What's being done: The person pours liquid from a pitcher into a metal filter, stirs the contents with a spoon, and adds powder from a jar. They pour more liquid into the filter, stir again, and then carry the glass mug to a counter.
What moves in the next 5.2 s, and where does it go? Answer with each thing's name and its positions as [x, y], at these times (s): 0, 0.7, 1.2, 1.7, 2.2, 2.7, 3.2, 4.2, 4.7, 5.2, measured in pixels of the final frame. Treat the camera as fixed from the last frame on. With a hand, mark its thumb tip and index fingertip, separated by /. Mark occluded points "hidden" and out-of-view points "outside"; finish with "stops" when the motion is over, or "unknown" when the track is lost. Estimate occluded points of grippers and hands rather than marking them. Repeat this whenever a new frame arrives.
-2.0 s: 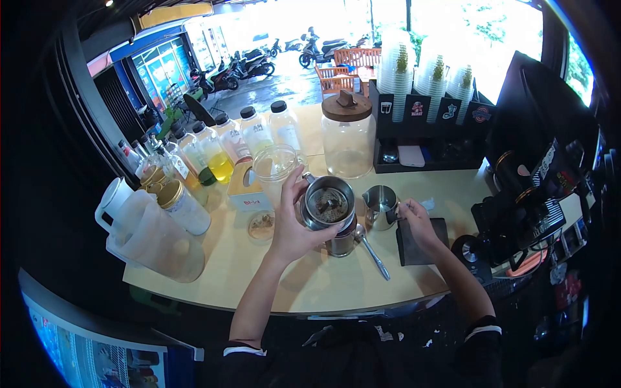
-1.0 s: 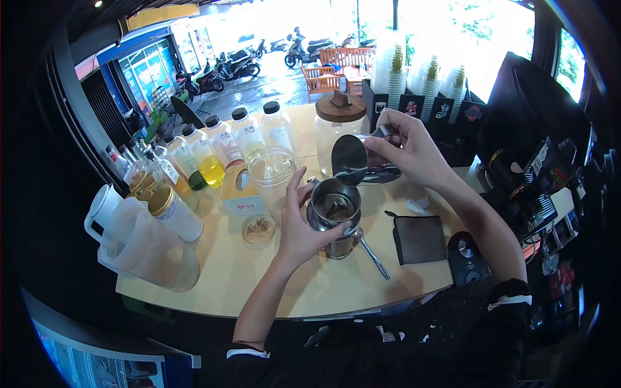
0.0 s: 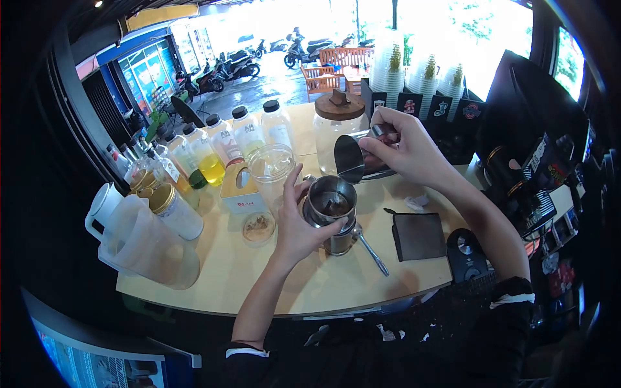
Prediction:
metal drip coffee filter: [330, 202] [331, 204] [330, 202] [334, 205] [332, 203] [331, 201] [331, 203] [328, 195] [328, 187] [328, 192]
small stainless steel pitcher: [364, 157] [356, 159] [365, 159] [362, 162] [367, 158] [375, 161] [359, 172] [378, 162] [387, 191] [374, 203]
right hand: [360, 138]/[379, 137] [353, 142]/[371, 136] [364, 141]/[382, 139] [362, 148]/[380, 142] [368, 144]/[384, 138] [375, 147]/[391, 141] [362, 157]/[377, 150] [384, 139]/[399, 142] [400, 172]/[406, 177] [391, 188]/[395, 194]

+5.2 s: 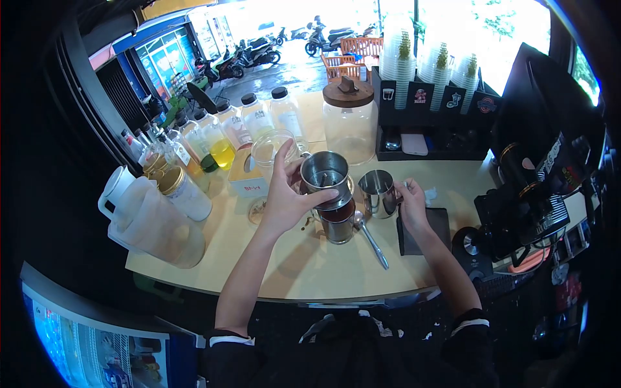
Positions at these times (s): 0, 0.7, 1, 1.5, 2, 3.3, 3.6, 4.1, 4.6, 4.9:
metal drip coffee filter: [325, 178] [329, 175] [335, 183] [365, 170] [380, 172] stops
left hand: [334, 192]/[293, 138] [339, 187]/[294, 137] [345, 193]/[301, 146] [376, 179]/[332, 134] [389, 181]/[359, 139] [315, 199]/[290, 170] [296, 224]/[282, 203] [298, 232]/[286, 208] [301, 228]/[295, 207] [306, 203]/[316, 203]
right hand: [396, 178]/[400, 185] [402, 191]/[406, 186] [404, 198]/[410, 189] [407, 197]/[414, 188] [410, 197]/[415, 190] [394, 219]/[403, 207] [341, 237]/[354, 199] [325, 230]/[341, 200] [326, 234]/[343, 204] [326, 240]/[344, 202]

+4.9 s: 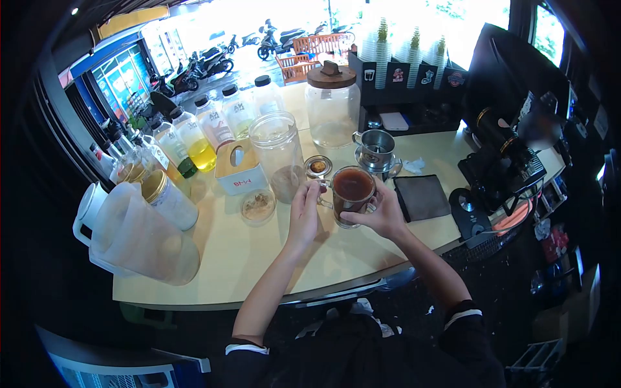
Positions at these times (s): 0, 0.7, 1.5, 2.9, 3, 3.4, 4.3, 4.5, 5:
glass mug of coffee: [352, 195] [364, 208] [425, 183] [429, 181] [427, 182] [417, 185] [407, 189] [405, 190] [409, 199]
left hand: [313, 182]/[321, 181] [333, 181]/[341, 196] [402, 160]/[408, 171] [414, 162]/[416, 173] [412, 162]/[416, 174] [400, 166]/[404, 177] [388, 171]/[394, 181] [386, 173]/[392, 183] [389, 180]/[396, 186]
right hand: [344, 214]/[352, 174] [357, 233]/[366, 188] [438, 207]/[443, 195] [440, 208]/[449, 193] stops

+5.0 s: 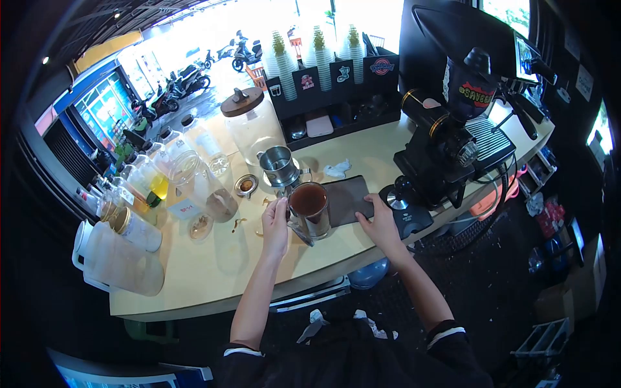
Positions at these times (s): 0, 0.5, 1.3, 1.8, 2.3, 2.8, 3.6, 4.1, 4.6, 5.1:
glass mug of coffee: [310, 209] [323, 231] [403, 326] [489, 332] [555, 276] [563, 218] [537, 143] [526, 125] [516, 122] [514, 121]
left hand: [282, 195]/[291, 199] [287, 218]/[298, 220] [378, 304]/[390, 309] [487, 308]/[488, 317] [552, 253]/[550, 264] [558, 201]/[559, 207] [530, 132]/[532, 138] [520, 119]/[522, 126] [512, 116]/[514, 123] [510, 117]/[511, 121]
right hand: [359, 212]/[368, 195] [366, 208]/[371, 197] [404, 351]/[434, 309] [478, 360]/[506, 326] [547, 301]/[561, 275] [561, 238]/[566, 220] [542, 159]/[541, 144] [530, 137]/[524, 124] [519, 132]/[512, 121] [518, 131]/[510, 120]

